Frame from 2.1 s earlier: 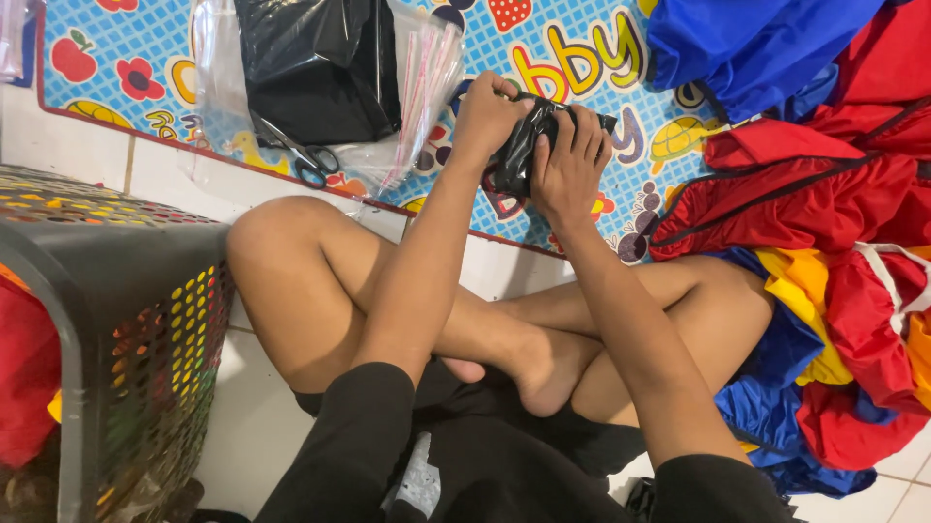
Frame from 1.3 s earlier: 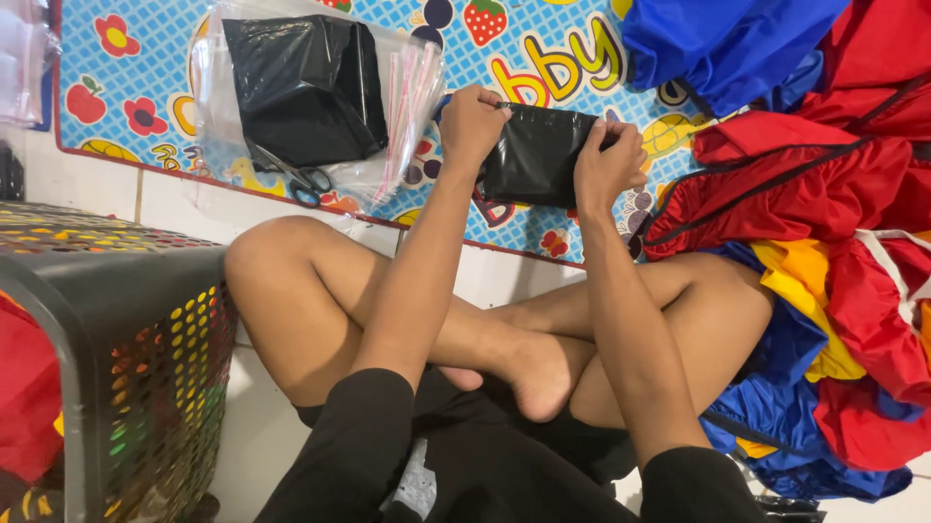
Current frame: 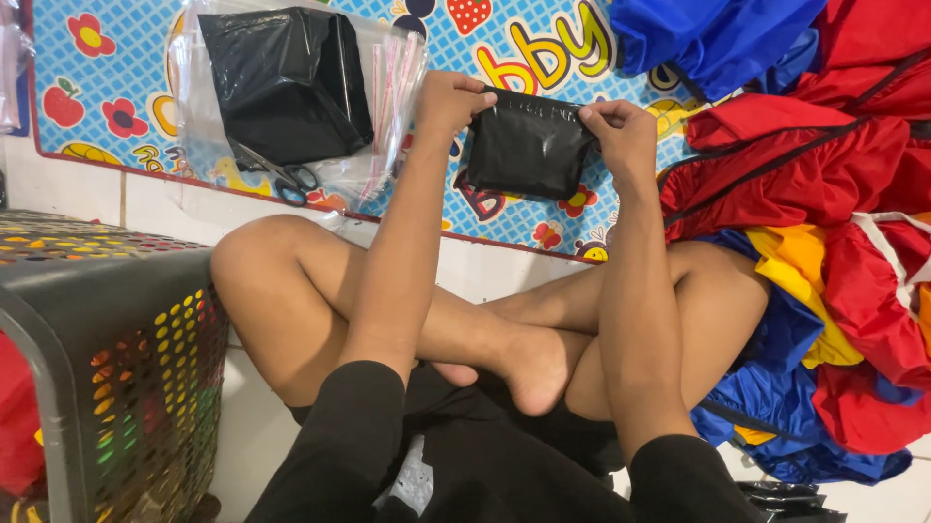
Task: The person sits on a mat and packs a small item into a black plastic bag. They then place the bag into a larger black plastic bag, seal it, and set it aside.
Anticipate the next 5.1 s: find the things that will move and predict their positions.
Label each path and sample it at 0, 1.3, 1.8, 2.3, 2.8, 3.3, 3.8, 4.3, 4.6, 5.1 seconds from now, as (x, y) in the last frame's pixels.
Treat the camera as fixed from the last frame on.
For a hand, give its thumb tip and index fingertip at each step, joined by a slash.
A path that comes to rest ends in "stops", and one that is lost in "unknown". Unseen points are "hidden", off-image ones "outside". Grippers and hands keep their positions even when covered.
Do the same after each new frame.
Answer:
small black plastic mailer package: (528, 144) (536, 133) (537, 127) (542, 124) (540, 130) (541, 132) (536, 125) (532, 130) (532, 133) (537, 137)
left hand: (494, 95)/(487, 93) (502, 83)/(482, 93) (501, 75)/(482, 93) (578, 120)/(572, 72) (553, 83)/(547, 77) (549, 78)/(545, 81) (541, 77)/(546, 83) (460, 32)/(460, 53) (513, 76)/(512, 74) (520, 84)/(514, 82)
right hand: (581, 108)/(583, 112) (598, 81)/(599, 89) (596, 84)/(594, 87) (602, 83)/(599, 89) (603, 84)/(597, 91) (595, 75)/(600, 79) (556, 90)/(562, 63) (538, 108)/(549, 67) stops

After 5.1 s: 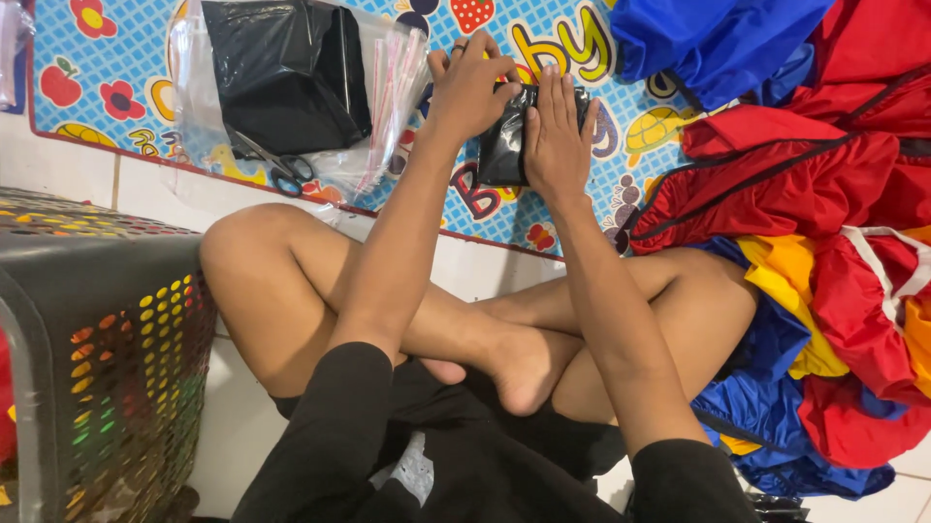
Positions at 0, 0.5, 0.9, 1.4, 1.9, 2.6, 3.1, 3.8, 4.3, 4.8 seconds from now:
small black plastic mailer package: (532, 137) (531, 135) (531, 134) (524, 143) (523, 140) (522, 134) (516, 134) (511, 143) (525, 132) (520, 119)
left hand: (518, 83)/(512, 82) (506, 75)/(501, 77) (502, 79)/(500, 82) (519, 70)/(519, 75) (498, 84)/(496, 76) (492, 77)/(489, 69) (492, 79)/(494, 73) (493, 85)/(490, 82) (494, 75)/(484, 76) (491, 57)/(475, 18)
right hand: (534, 110)/(547, 69) (533, 110)/(545, 69) (533, 110)/(546, 70) (530, 125)/(555, 91) (543, 120)/(561, 86) (574, 112)/(574, 105) (570, 115)/(566, 90) (566, 114)/(568, 112) (595, 94)/(594, 104) (593, 86)/(588, 97)

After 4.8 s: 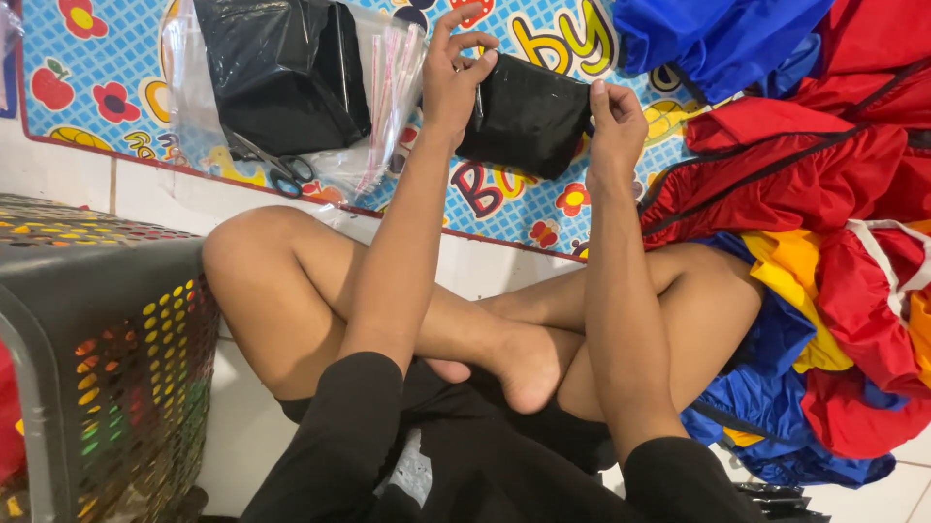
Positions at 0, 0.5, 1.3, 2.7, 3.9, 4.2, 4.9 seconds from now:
left hand: (495, 53)/(479, 13) (493, 44)/(480, 33) (491, 74)/(493, 66) (490, 64)/(489, 75) (552, 114)/(555, 67) stops
right hand: (600, 81)/(594, 92) (608, 79)/(594, 117) (583, 92)/(580, 111) (595, 97)/(585, 100) (585, 99)/(582, 95) (587, 104)/(582, 94) (559, 108)/(587, 72)

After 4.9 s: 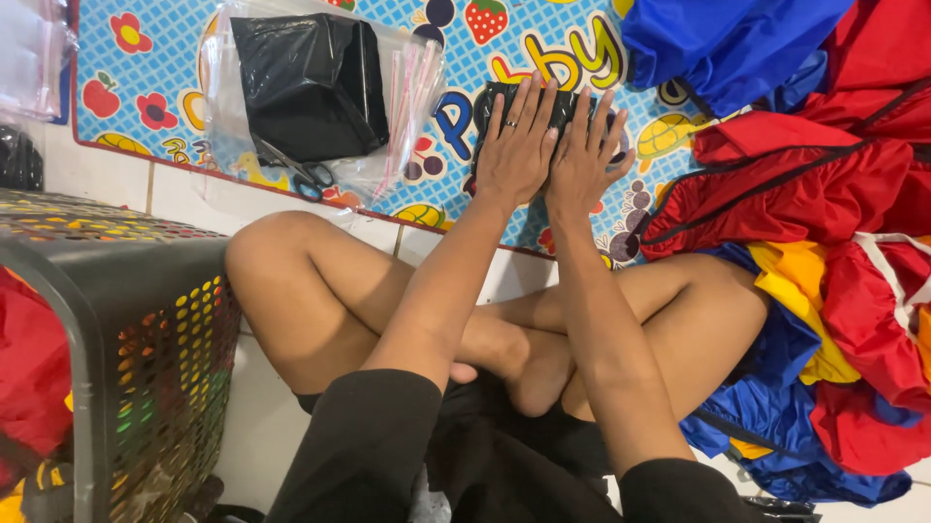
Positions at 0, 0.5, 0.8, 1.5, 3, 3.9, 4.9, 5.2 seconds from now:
small black plastic mailer package: (531, 137) (531, 138) (532, 137) (535, 140) (531, 126) (527, 149) (528, 169) (523, 162)
left hand: (554, 129)/(554, 84) (555, 129)/(555, 83) (556, 130)/(554, 84) (553, 123)/(551, 81) (532, 115)/(534, 69) (527, 135)/(517, 106) (515, 155)/(513, 164) (505, 154)/(504, 160)
right hand: (563, 126)/(590, 92) (564, 126)/(587, 91) (566, 128)/(588, 93) (573, 130)/(594, 95) (543, 129)/(560, 86) (563, 177)/(553, 195) (616, 152)/(612, 153) (615, 134)/(602, 142)

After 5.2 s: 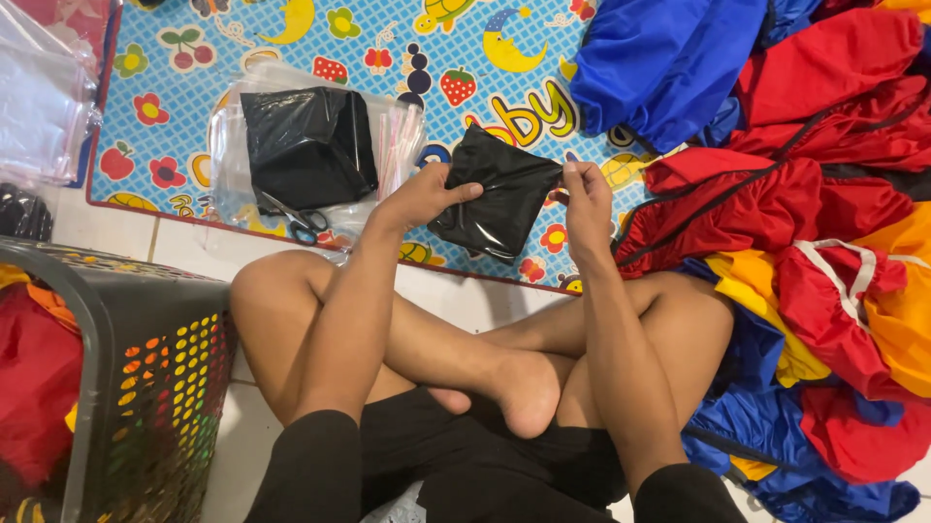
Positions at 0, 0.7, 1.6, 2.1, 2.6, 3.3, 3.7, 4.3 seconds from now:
small black plastic mailer package: (495, 193) (521, 211) (531, 172) (538, 175) (513, 193) (519, 210) (522, 220) (510, 228)
left hand: (478, 186)/(478, 193) (500, 186)/(474, 221) (498, 183)/(518, 164) (493, 173)/(452, 116) (494, 171)/(514, 168) (505, 198)/(517, 197) (499, 203)/(516, 207) (480, 205)/(485, 214)
right hand: (570, 164)/(561, 171) (590, 158)/(575, 159) (591, 149)/(527, 185) (570, 182)/(561, 159) (540, 196)/(538, 166) (583, 160)/(570, 169) (578, 162)/(575, 178) (554, 193)/(555, 190)

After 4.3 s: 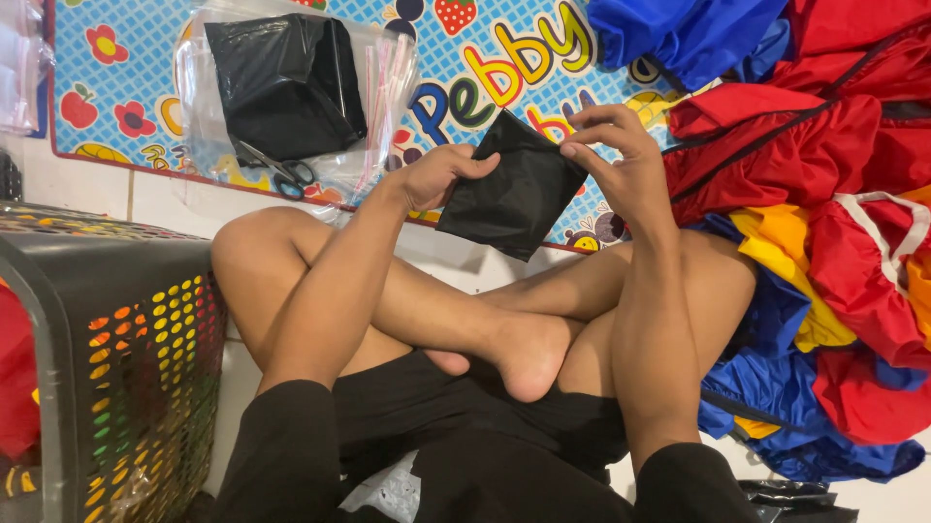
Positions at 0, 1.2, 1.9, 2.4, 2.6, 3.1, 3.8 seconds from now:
small black plastic mailer package: (514, 185) (491, 105) (505, 145) (514, 122) (498, 124) (525, 137) (516, 133)
left hand: (481, 158)/(487, 167) (445, 96)/(465, 94) (484, 101)/(499, 104) (447, 83)/(453, 108) (449, 82)/(494, 116) (495, 105)/(500, 133) (485, 107)/(482, 145)
right hand: (563, 146)/(563, 143) (579, 131)/(558, 134) (557, 108)/(553, 130) (526, 155)/(535, 116) (523, 158)/(504, 126) (588, 118)/(585, 119) (581, 127)/(574, 135)

